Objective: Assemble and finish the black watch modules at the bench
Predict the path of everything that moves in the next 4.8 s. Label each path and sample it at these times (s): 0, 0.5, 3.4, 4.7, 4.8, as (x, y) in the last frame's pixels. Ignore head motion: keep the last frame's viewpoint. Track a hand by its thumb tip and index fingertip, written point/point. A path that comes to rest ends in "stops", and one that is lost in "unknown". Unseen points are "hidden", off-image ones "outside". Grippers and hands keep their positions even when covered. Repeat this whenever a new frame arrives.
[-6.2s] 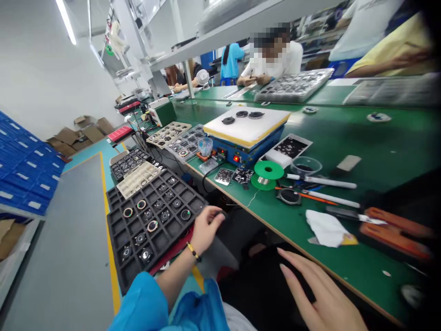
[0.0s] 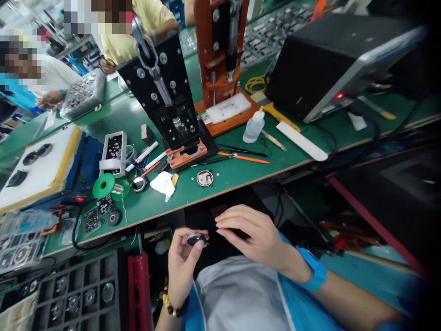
black watch module with silver rim: (196, 240) (180, 240) (200, 232) (207, 236) (208, 235)
left hand: (200, 241)/(196, 236) (182, 238)/(183, 238) (210, 229)/(207, 229) (216, 237)/(211, 230) (219, 236)/(214, 230)
right hand: (221, 230)/(217, 229) (205, 227)/(201, 223) unknown

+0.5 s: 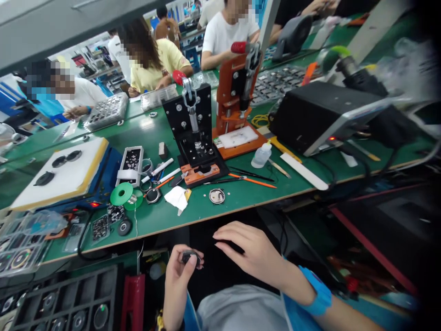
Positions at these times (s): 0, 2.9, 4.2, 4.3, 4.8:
black watch module with silver rim: (190, 257) (206, 253) (216, 256) (217, 256) (230, 252)
small knife with tan handle: (278, 168) (278, 168) (278, 168) (280, 161) (351, 182)
left hand: (193, 254)/(193, 256) (217, 250)/(211, 250) (227, 257)/(219, 251) (229, 257)/(222, 251) (242, 256)/(237, 252)

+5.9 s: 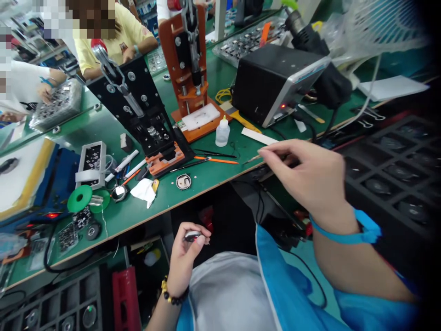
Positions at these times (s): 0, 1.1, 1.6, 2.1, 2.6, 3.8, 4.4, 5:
black watch module with silver rim: (194, 235) (189, 243) (191, 245) (192, 247) stops
small knife with tan handle: (258, 157) (213, 224) (220, 236) (219, 235) (220, 238) (221, 231) (224, 240) (220, 233)
left hand: (201, 236)/(200, 233) (204, 237)/(205, 242) (205, 242)/(202, 242) (208, 245)/(205, 244) (208, 246)/(205, 244) (209, 248)/(207, 245) (208, 247)/(206, 243) (207, 251)/(204, 246)
right hand: (261, 154)/(259, 153) (213, 217)/(214, 220) (211, 240)/(203, 242) (210, 239)/(203, 244) (211, 244)/(203, 245) (212, 235)/(208, 247) (214, 244)/(205, 245) (210, 236)/(207, 250)

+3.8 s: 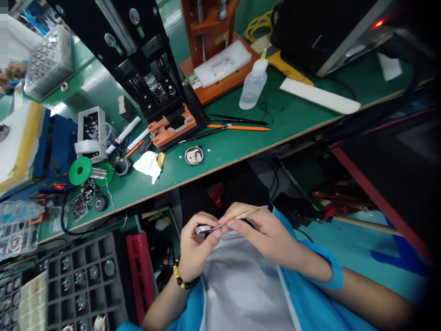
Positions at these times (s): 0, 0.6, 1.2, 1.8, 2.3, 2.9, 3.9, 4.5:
small knife with tan handle: (239, 217) (244, 229) (238, 218) (236, 215) (239, 219) (239, 226) (253, 258) (252, 266)
right hand: (226, 220)/(221, 232) (229, 230)/(218, 231) (225, 220)/(219, 234) (225, 217)/(217, 225) (228, 221)/(221, 233) (226, 230)/(217, 232) (233, 249)/(220, 244) (235, 253)/(223, 249)

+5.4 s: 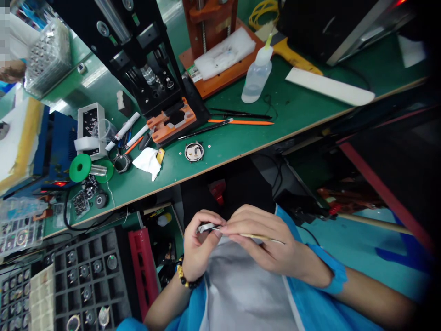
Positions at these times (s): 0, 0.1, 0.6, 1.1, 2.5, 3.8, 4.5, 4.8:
black watch module with silver rim: (207, 227) (207, 227) (208, 228) (210, 228) (215, 232) (210, 226) stops
small knife with tan handle: (251, 236) (252, 237) (257, 260) (264, 248) (241, 230) (237, 222) stops
right hand: (232, 236)/(221, 232) (232, 235)/(222, 233) (237, 246)/(223, 242) (243, 241)/(229, 235) (232, 232)/(226, 234) (228, 222)/(224, 225) (226, 225)/(221, 225) (226, 226)/(221, 227)

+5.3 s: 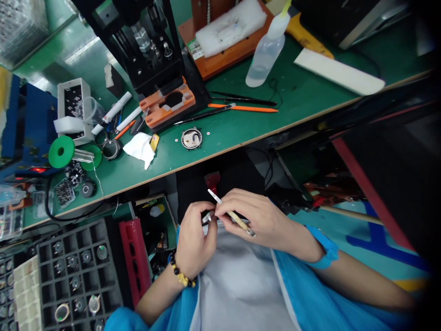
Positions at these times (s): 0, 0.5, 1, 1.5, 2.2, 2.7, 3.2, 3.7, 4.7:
black watch module with silver rim: (207, 217) (207, 216) (205, 214) (200, 216) (195, 223) (194, 206) (180, 205) (160, 211) (145, 215)
small knife with tan handle: (232, 214) (233, 212) (241, 209) (240, 209) (246, 209) (341, 74) (281, 73) (281, 73) hidden
white wiping cloth: (140, 148) (140, 148) (140, 148) (140, 148) (140, 148) (140, 148) (140, 148) (140, 148) (135, 139)
left hand: (210, 217)/(215, 209) (210, 216)/(214, 208) (211, 213)/(212, 206) (218, 222)/(212, 207) (215, 213)/(218, 219) (213, 197)/(209, 207) (192, 199)/(196, 199) (167, 207)/(175, 205) (142, 208)/(157, 205)
right hand: (222, 215)/(217, 217) (223, 213)/(218, 215) (230, 210)/(225, 212) (224, 217)/(222, 213) (230, 218)/(224, 215) (311, 86)/(310, 65) (252, 108)/(246, 94) (135, 139)/(129, 134) (133, 154)/(125, 146)

